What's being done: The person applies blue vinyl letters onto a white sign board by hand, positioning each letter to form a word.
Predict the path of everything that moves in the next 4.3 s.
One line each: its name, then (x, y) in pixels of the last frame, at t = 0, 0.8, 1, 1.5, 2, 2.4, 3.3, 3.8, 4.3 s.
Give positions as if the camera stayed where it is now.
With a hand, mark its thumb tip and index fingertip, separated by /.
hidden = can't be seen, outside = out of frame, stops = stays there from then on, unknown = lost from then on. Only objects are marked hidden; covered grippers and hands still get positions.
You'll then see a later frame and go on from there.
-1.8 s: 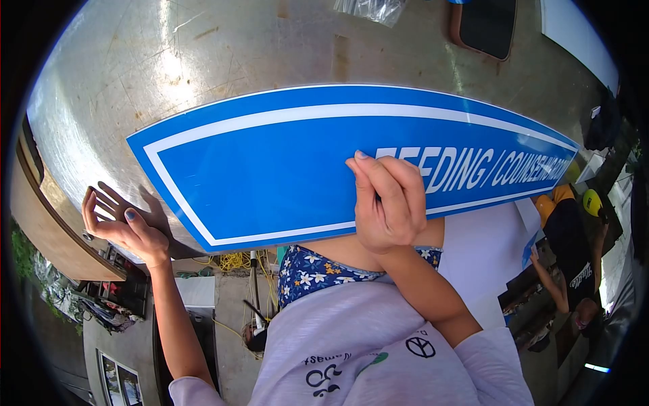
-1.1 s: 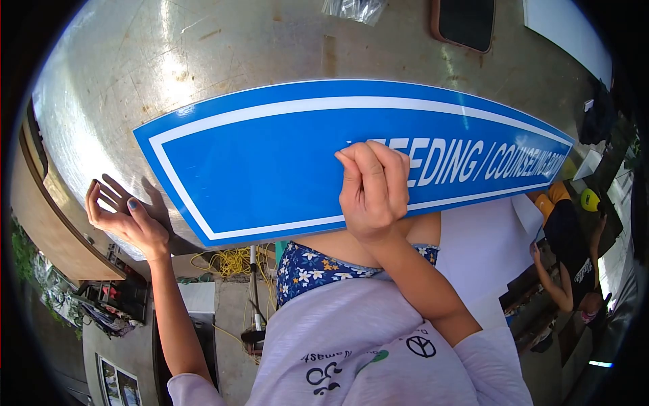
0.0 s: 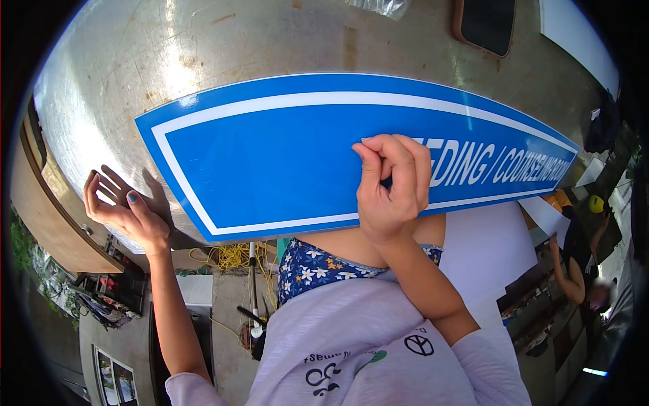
blue vinyl letter T cutout: hidden (362, 144) (361, 143) (353, 155) (355, 195) (349, 269) outside hidden hidden
right hand: (353, 143)/(369, 138) (350, 147)/(370, 140) (352, 141)/(365, 137) (347, 152)/(359, 148) (360, 195)/(369, 197) (362, 256)/(369, 257) unknown

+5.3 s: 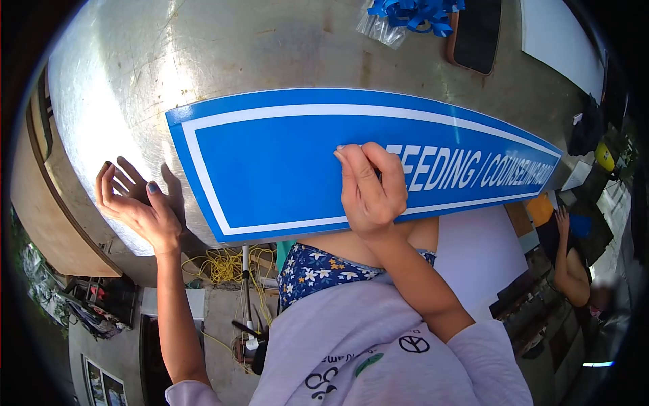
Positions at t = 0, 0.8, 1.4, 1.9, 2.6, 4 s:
right hand: (338, 152)/(348, 145) (340, 156)/(347, 148) (338, 151)/(346, 141) (340, 156)/(345, 149) (338, 149)/(345, 139) (333, 143)/(337, 132)

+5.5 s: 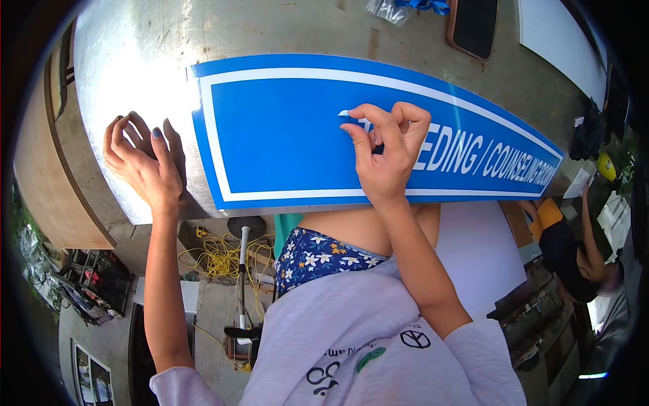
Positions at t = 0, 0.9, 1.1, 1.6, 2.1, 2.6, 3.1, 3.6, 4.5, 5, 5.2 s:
blue vinyl letter S cutout: (345, 117) (347, 134) (344, 141) (354, 181) (341, 179) (482, 67) outside outside hidden hidden hidden
right hand: (350, 120)/(355, 113) (357, 137)/(360, 135) (359, 146)/(361, 146) (358, 187)/(362, 189) (351, 172)/(356, 168) (488, 65)/(486, 59) outside outside (379, 149)/(384, 140) (329, 106)/(339, 99) (325, 113)/(333, 101)

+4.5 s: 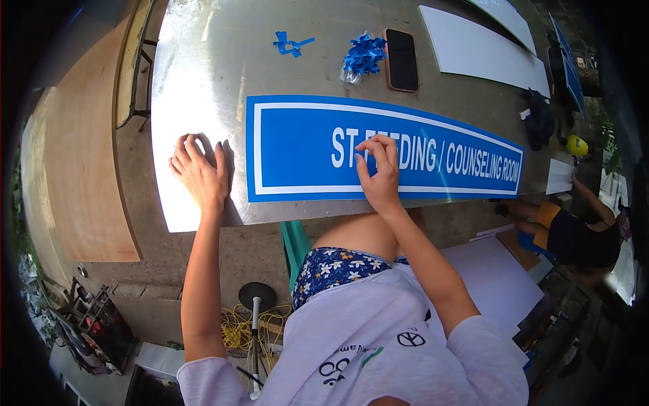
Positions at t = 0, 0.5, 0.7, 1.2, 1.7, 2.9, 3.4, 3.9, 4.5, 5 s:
right hand: (360, 155)/(361, 147) (327, 135)/(332, 128) (325, 140)/(329, 129) (326, 147)/(329, 130) (327, 146)/(330, 129) (325, 137)/(330, 128) (326, 133)/(330, 129) (327, 132)/(328, 127) (330, 133)/(334, 129) (325, 134)/(329, 130)

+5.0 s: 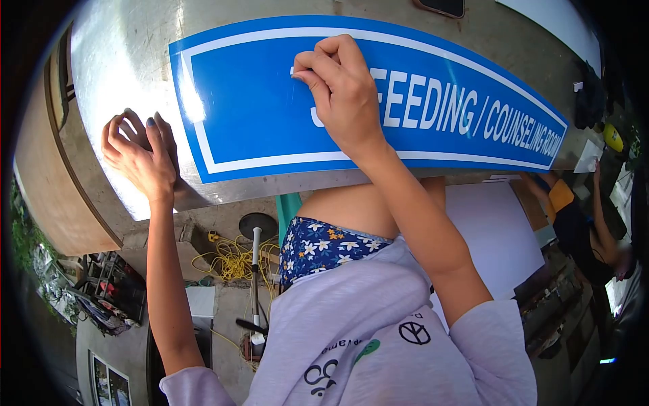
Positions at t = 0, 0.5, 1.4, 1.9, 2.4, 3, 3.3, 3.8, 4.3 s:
blue vinyl letter A cutout: (294, 78) (296, 87) (294, 103) (293, 113) (295, 120) (300, 124) (284, 80) outside outside
right hand: (297, 76)/(302, 70) (307, 82)/(302, 81) (310, 100)/(306, 103) (309, 119)/(311, 120) (315, 129)/(317, 128) (323, 121)/(326, 120) (329, 85)/(322, 73) outside outside

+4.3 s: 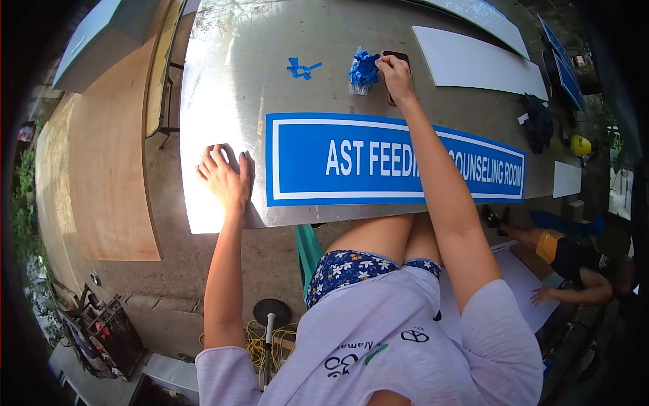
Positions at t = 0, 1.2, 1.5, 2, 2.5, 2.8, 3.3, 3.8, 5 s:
left hand: (242, 155)/(219, 146) (240, 163)/(233, 156) (256, 155)/(250, 157) (275, 138)/(251, 155) (340, 145)/(302, 146) (454, 256)/(466, 242) (400, 224)/(400, 214) (401, 238)/(400, 229) (416, 231)/(412, 223)
right hand: (370, 66)/(377, 62) (456, 223)/(460, 221) (488, 216)/(479, 209) (494, 211)/(480, 200) (405, 293)/(401, 294) (388, 316)/(381, 316) (382, 290)/(376, 289) (370, 304)/(365, 308) (388, 295)/(389, 296)

